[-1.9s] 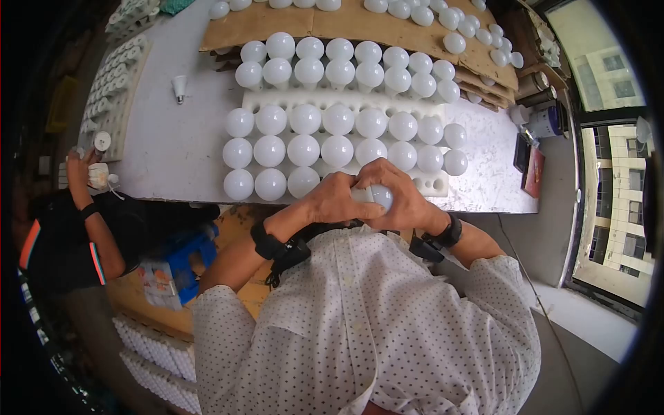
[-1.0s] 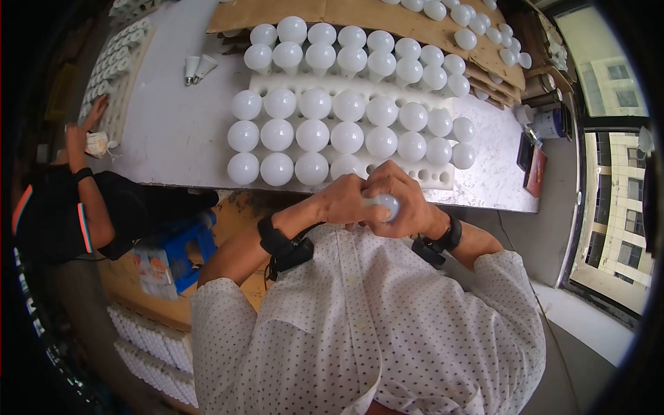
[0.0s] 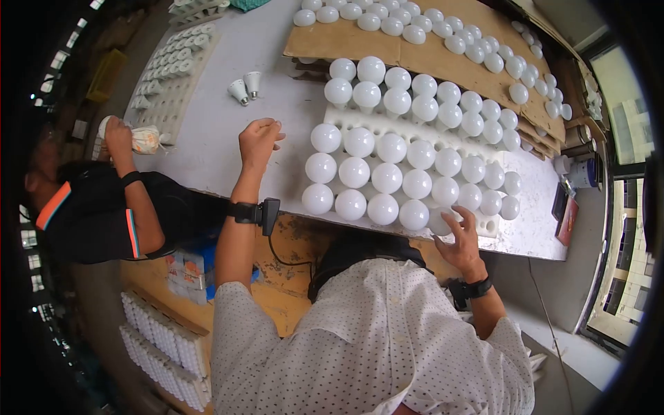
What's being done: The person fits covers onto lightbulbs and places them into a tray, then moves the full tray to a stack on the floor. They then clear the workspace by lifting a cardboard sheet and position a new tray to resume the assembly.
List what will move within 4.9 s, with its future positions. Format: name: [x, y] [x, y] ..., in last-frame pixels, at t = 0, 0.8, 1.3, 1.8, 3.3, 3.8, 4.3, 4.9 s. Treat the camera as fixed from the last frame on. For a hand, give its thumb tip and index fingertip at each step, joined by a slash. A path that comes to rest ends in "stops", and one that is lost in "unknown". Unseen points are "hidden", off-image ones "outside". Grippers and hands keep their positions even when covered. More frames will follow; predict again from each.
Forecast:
white LED bulb body: [238, 91] [239, 91] [236, 139] [356, 192] [451, 226] [448, 229] [453, 228] [469, 223]
white dome bulb cover: hidden hidden hidden [539, 99] [468, 232] [461, 235] [466, 232] [478, 227]
left hand: [279, 122]/[277, 120] [249, 93]/[241, 105] [248, 147]/[245, 137] [365, 212]/[360, 180] [442, 250]/[438, 230] [447, 251]/[434, 234] [459, 238]/[444, 232] [296, 126]/[296, 123]
right hand: [440, 237]/[444, 214] [505, 219]/[510, 202] [518, 106]/[530, 90] [532, 98]/[542, 92] [452, 251]/[460, 204] [445, 251]/[451, 207] [445, 239]/[457, 213] [466, 234]/[480, 211]

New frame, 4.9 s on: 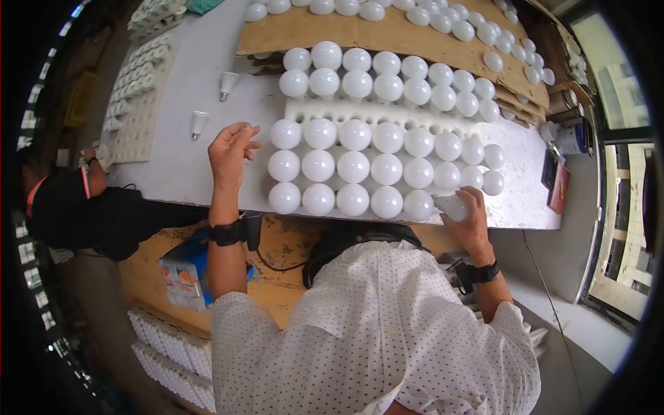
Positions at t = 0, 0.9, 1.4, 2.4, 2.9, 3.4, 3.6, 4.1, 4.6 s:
white dome bulb cover: [459, 209] [445, 208] stops
white LED bulb body: [198, 123] [186, 114] [191, 117] [410, 192] [459, 202] [439, 220] [435, 224] [437, 224] [472, 207]
white dome bulb cover: hidden hidden hidden [522, 114] [487, 198] [461, 220] [453, 225] [455, 227] [474, 206]
left hand: [249, 129]/[251, 125] [195, 120]/[187, 127] [197, 126]/[200, 123] [417, 224]/[412, 196] [461, 231]/[457, 207] [441, 246]/[434, 221] [434, 249]/[425, 224] [446, 248]/[431, 229] [437, 226]/[463, 205]
right hand: [446, 217]/[458, 192] [438, 221]/[452, 192] [518, 143]/[527, 126] [531, 126]/[521, 96] [484, 225]/[485, 172] [453, 249]/[455, 194] [444, 250]/[444, 198] [438, 242]/[446, 213] [468, 214]/[484, 190]

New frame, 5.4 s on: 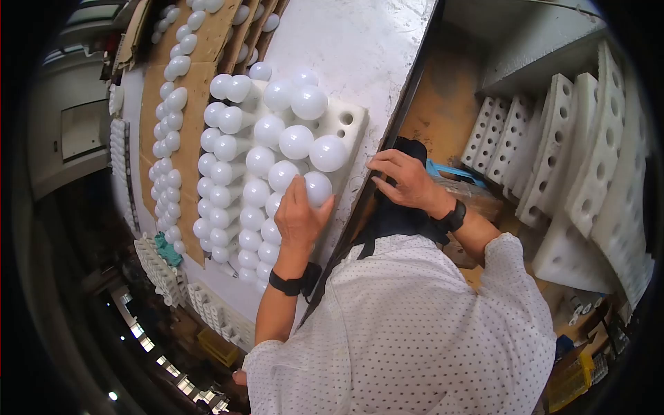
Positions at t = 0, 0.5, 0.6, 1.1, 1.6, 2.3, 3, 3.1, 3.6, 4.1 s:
white LED bulb body: hidden hidden hidden hidden [218, 334] [215, 282] [218, 336] [226, 330] [255, 268] [289, 255]
white dome bulb cover: hidden hidden hidden outside outside [328, 83] [247, 196] [246, 210] [262, 208] [310, 213]
left hand: [327, 197]/[301, 175] [323, 198]/[297, 179] [322, 198]/[296, 182] [324, 206]/[295, 185] [235, 301]/[228, 301] [238, 266]/[229, 270] [246, 319]/[239, 308] [253, 320]/[245, 305] [270, 278]/[262, 257] [300, 273]/[292, 256]
right hand: [379, 178]/[373, 163] [299, 52]/[283, 37] [262, 33]/[249, 20] [218, 8]/outside outside [277, 141]/[276, 84] [224, 260]/[212, 217] [222, 269]/[210, 230] [240, 259]/[221, 231] [299, 268]/[249, 256]

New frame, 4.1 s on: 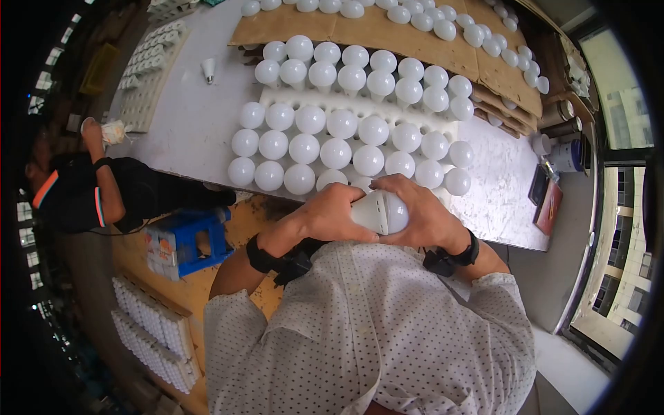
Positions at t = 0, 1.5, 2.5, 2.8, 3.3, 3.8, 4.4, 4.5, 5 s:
white LED bulb: [362, 185] [362, 185] [362, 185] [364, 193] [356, 179] [357, 197] [351, 276] [349, 326] outside
white dome bulb cover: [397, 198] [397, 198] [397, 198] [396, 199] [390, 190] [392, 202] [389, 260] [388, 306] [248, 408]
white dome bulb cover: [425, 205] [425, 205] [425, 205] [425, 205] [420, 196] [423, 203] [422, 250] [425, 291] [243, 403]
white LED bulb body: [368, 212] [382, 230] [462, 210] hidden hidden hidden hidden hidden hidden
white dome bulb cover: [395, 213] [396, 238] [462, 209] [460, 213] [454, 220] [459, 222] [473, 213] [481, 224] [301, 278]
white foam tray of bulbs: [355, 115] [355, 115] [355, 115] [353, 117] [346, 121] [337, 151] [314, 177] [293, 203] [214, 326]
left hand: [371, 238]/[366, 213] [398, 240]/[385, 230] [244, 150]/[252, 153] [247, 157]/[253, 157] [254, 134]/[261, 138] [243, 170]/[253, 172] [223, 244]/[235, 234] [219, 284]/[230, 272] [237, 389]/[240, 376]
right hand: [379, 237]/[378, 181] [390, 245]/[398, 217] [455, 204]/[454, 195] [454, 196]/[452, 187] [449, 164]/[447, 155] [437, 147]/[431, 145] [419, 153]/[404, 153] [416, 156]/[399, 154] [191, 255]/[190, 243]

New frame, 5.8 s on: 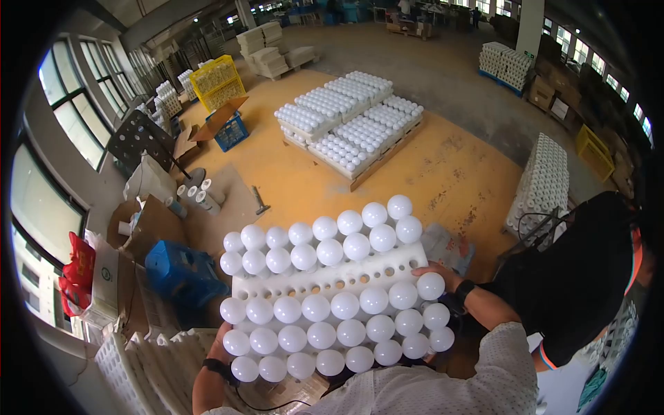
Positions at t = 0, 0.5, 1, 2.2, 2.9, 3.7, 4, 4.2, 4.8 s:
white LED bulb: [359, 359] [343, 229] [384, 131] [409, 102] [400, 107] [406, 114] [406, 114] hidden hidden
white dome bulb cover: [388, 353] [366, 219] [398, 123] [412, 98] [402, 103] [410, 111] [410, 111] hidden hidden
white dome bulb cover: [416, 345] [388, 212] [412, 117] [415, 94] [404, 101] [414, 108] [414, 108] hidden hidden
white dome bulb cover: [441, 339] [407, 201] [422, 108] [416, 90] [406, 99] [417, 106] [417, 106] hidden hidden
white foam tray of bulbs: [330, 289] [329, 170] [371, 98] [394, 104] [386, 108] [385, 113] [385, 113] [385, 113] hidden
right hand: [415, 271]/[407, 265] [396, 169]/[393, 172] [418, 105]/[416, 109] [410, 96]/[408, 99] [404, 102]/[403, 104] [435, 118]/[438, 118] [421, 115]/[425, 117] [399, 119]/[400, 121] [344, 162]/[345, 162]

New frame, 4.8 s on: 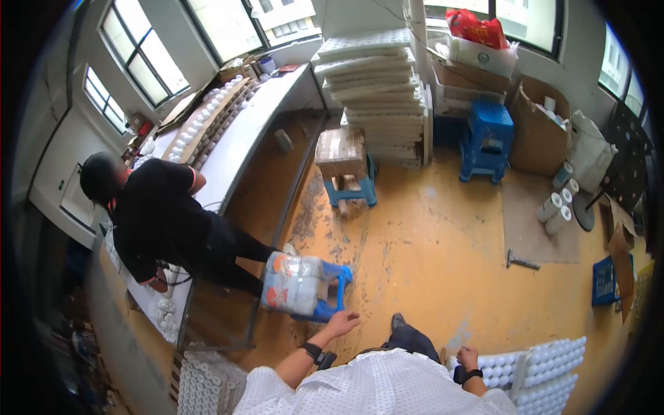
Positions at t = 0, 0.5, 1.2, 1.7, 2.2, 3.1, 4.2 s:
empty white foam tray: [363, 45] [363, 45] [361, 44] [350, 43] [260, 88] [240, 146] [255, 150]
left hand: [358, 321]/[356, 317] [311, 236]/[311, 237] [268, 167]/[268, 171] [260, 135]/[261, 139] [226, 111]/[238, 107] [216, 177]/[221, 181] [198, 152]/[198, 161]
right hand: [459, 349]/[458, 350] [379, 149]/[378, 138] [368, 54]/[357, 45] [359, 52]/[346, 44] [269, 81]/[261, 81] [242, 123]/[234, 125] [241, 95]/[242, 97]

